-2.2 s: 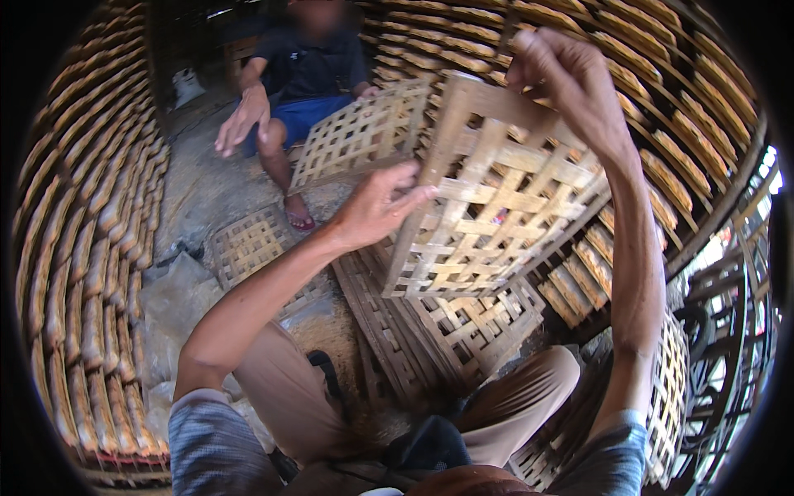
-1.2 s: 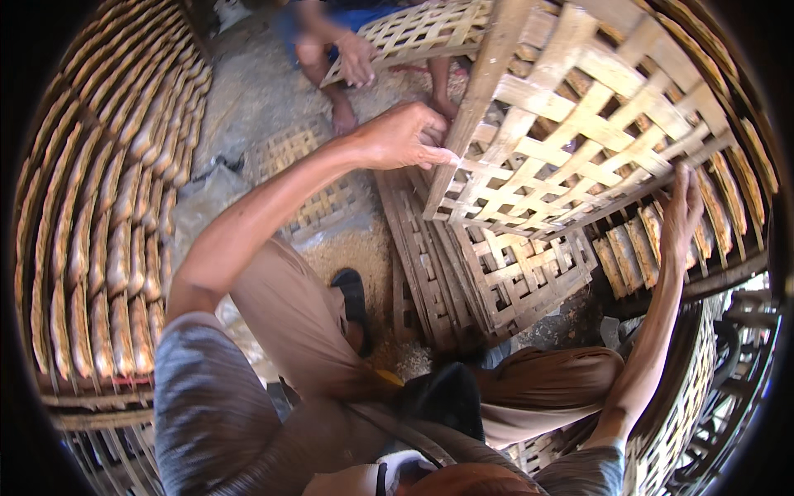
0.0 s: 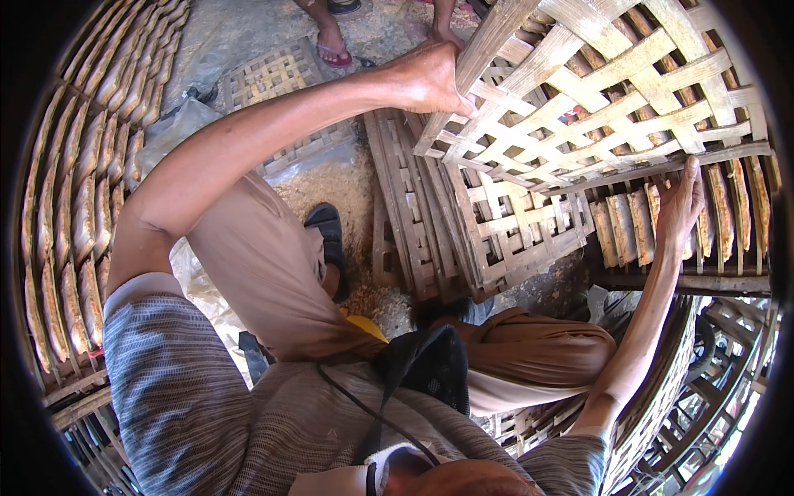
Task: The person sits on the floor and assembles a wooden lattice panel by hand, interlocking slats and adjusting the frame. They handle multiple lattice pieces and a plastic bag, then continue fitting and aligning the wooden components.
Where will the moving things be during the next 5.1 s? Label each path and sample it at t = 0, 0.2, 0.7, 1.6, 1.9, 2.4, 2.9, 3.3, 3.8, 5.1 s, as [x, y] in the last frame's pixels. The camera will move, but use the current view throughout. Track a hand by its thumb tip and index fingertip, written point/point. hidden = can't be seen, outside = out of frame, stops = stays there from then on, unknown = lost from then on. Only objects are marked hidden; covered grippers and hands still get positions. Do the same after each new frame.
woven bamboo lattice panel: [595, 93] [595, 91] [588, 96] [581, 107] [575, 110] [590, 81] [614, 82] [574, 87] [551, 96] [554, 115]
left hand: [473, 118]/[470, 94] [460, 149]/[464, 126] [460, 122]/[461, 87] [448, 149]/[438, 134] [423, 164]/[425, 148] [465, 69]/[464, 51] outside outside [484, 33]/[484, 24] [506, 38]/[508, 37]
right hand: [695, 160]/[675, 153] [694, 159]/[675, 151] [694, 156]/[676, 147] [688, 152]/[686, 147] [687, 156]/[680, 147] [671, 153]/[662, 142] [726, 153]/[714, 133] [658, 159]/[651, 148] [611, 168]/[619, 162] [624, 168]/[630, 159]

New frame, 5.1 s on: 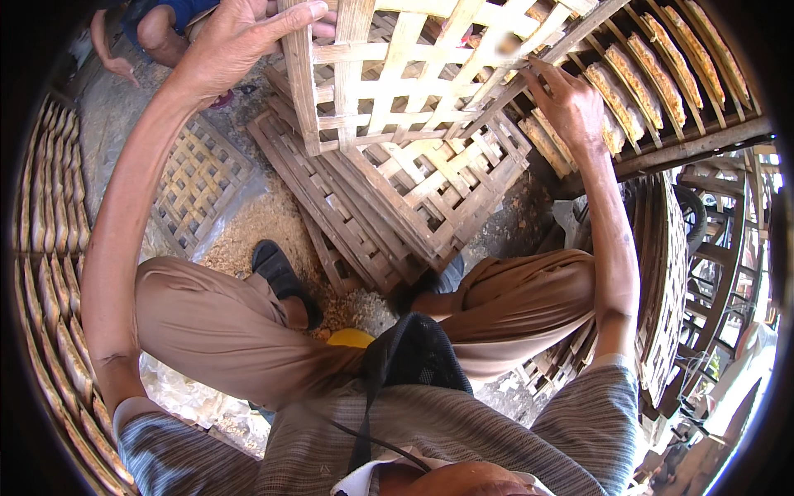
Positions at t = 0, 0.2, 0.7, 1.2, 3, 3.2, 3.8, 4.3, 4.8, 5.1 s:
woven bamboo lattice panel: [422, 56] [414, 60] [402, 72] [400, 72] [399, 82] [396, 73] [384, 82] [397, 86] [397, 79] [404, 70]
left hand: [322, 7]/[332, 4] [316, 8]/[328, 2] [316, 12]/outside [303, 17]/[316, 12] [311, 37]/[324, 28] [310, 32]/[321, 19] [309, 22]/[319, 16] [336, 37]/[341, 27] [329, 31]/[342, 11] [318, 33]/[330, 17]
right hand: [530, 76]/[532, 64] [526, 74]/[524, 55] [524, 76]/[516, 61] [519, 73]/[522, 57] [508, 63]/[507, 55] [490, 80]/[496, 77] [486, 62]/[491, 46] [489, 56]/[491, 47] [505, 57]/[504, 49] [529, 91]/[535, 97]

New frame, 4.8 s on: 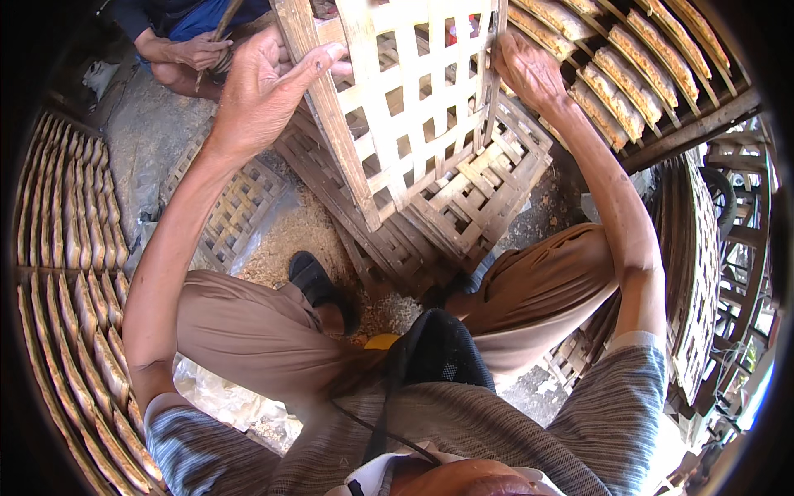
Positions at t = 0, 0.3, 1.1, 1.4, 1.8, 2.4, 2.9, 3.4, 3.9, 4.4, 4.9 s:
woven bamboo lattice panel: [407, 89] [406, 81] [412, 91] [411, 93] [409, 47] outside [425, 77] [410, 81] [446, 72] [444, 72] [458, 25]
left hand: [329, 55]/[339, 34] [321, 58]/[330, 41] [324, 57]/[333, 42] [335, 52]/[337, 28] [328, 58]/[333, 45] [296, 57]/[300, 63] [367, 39]/outside [359, 66]/[371, 40] [345, 46]/[345, 19] [343, 42]/[345, 9] [297, 38]/[290, 20]
right hand: [511, 54]/[509, 46] [541, 85]/[549, 91] [490, 105]/[490, 105] [491, 107]/[490, 107] [511, 73]/[519, 88] outside/[573, 1] [482, 60]/[483, 28] [490, 65]/[494, 49] [674, 66]/[644, 49] [640, 58]/[609, 49] [649, 36]/[662, 42]

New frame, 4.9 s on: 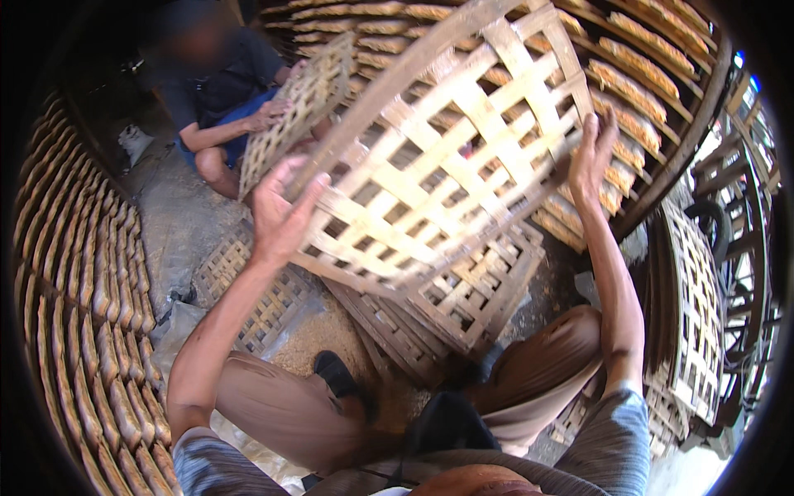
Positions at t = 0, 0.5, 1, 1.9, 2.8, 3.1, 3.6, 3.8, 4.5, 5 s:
woven bamboo lattice panel: [440, 161] [476, 134] [451, 137] [457, 129] [452, 134] [454, 131] [454, 133] [456, 131] [452, 130] [449, 134]
left hand: [327, 179]/[320, 161] [359, 183]/[355, 173] [359, 141]/[354, 120] [360, 111]/[361, 101] [378, 100]/[369, 91] [376, 91]/[376, 102] [361, 101]/[361, 90] [345, 96]/[354, 87] [349, 94]/[344, 69] [357, 74]/[364, 64]
right hand: [593, 116]/[610, 112] [629, 98]/[609, 98] [604, 111]/[588, 125] [608, 123]/[599, 115] [613, 98]/[600, 93] [612, 103]/[600, 105] [608, 97]/[596, 97] [605, 94]/[594, 95] [606, 98]/[597, 93] [606, 96]/[595, 109]

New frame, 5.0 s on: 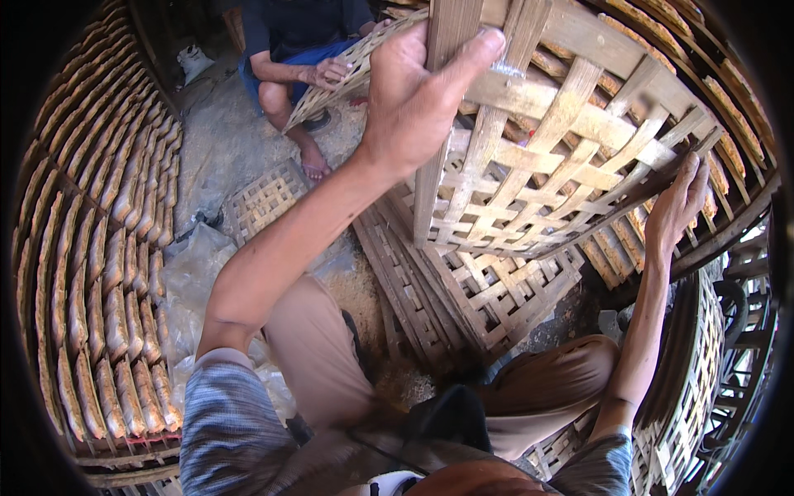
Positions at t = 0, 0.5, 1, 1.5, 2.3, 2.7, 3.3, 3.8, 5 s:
woven bamboo lattice panel: [552, 136] [558, 139] [546, 152] [551, 156] [546, 156] [546, 154] [547, 151] [545, 154] [545, 143]
left hand: [500, 46]/[501, 39] [517, 111]/[505, 72] [462, 108]/[462, 77] [456, 134]/[456, 121] [454, 141]/[450, 117] [465, 122]/[461, 106] [453, 127]/[454, 114] [442, 151]/[441, 123] [449, 110]/[449, 98]
right hand: [693, 156]/[678, 163] [693, 157]/[681, 156] [687, 152]/[679, 143] [690, 158]/[684, 147] [681, 158]/[673, 153] [684, 157]/[675, 151] [682, 157]/[675, 151] [679, 155]/[671, 151] [470, 160]/[468, 148]

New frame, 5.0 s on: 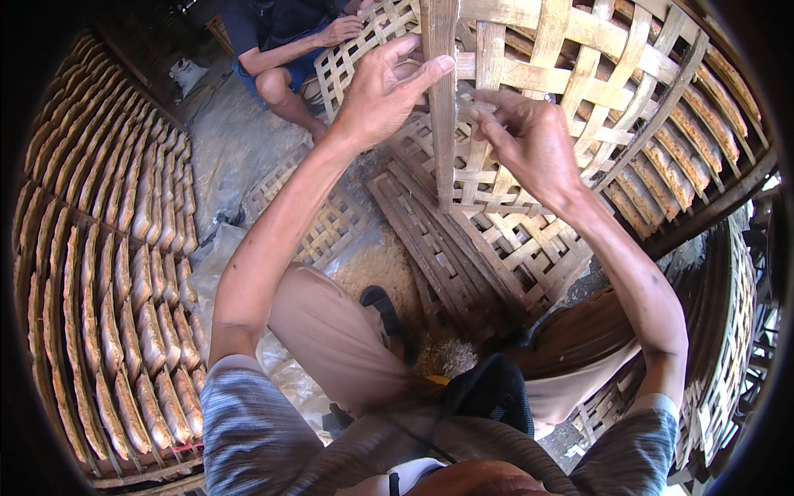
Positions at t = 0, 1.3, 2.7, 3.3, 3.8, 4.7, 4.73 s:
woven bamboo lattice panel: [558, 87] [556, 85] [546, 99] [558, 102] [560, 105] [544, 130] [541, 128]
left hand: [452, 64]/[449, 53] [463, 63]/[458, 45] [465, 79]/[464, 64] [470, 95]/[461, 68] [472, 99]/[461, 70] [456, 98]/[452, 74] [456, 97]/[452, 74]
right hand: [483, 114]/[479, 102] [466, 93]/[466, 89] [474, 109]/[466, 102] [482, 80]/[474, 58] [492, 70]/[489, 67] [472, 107]/[486, 126] [475, 135]/[495, 149]

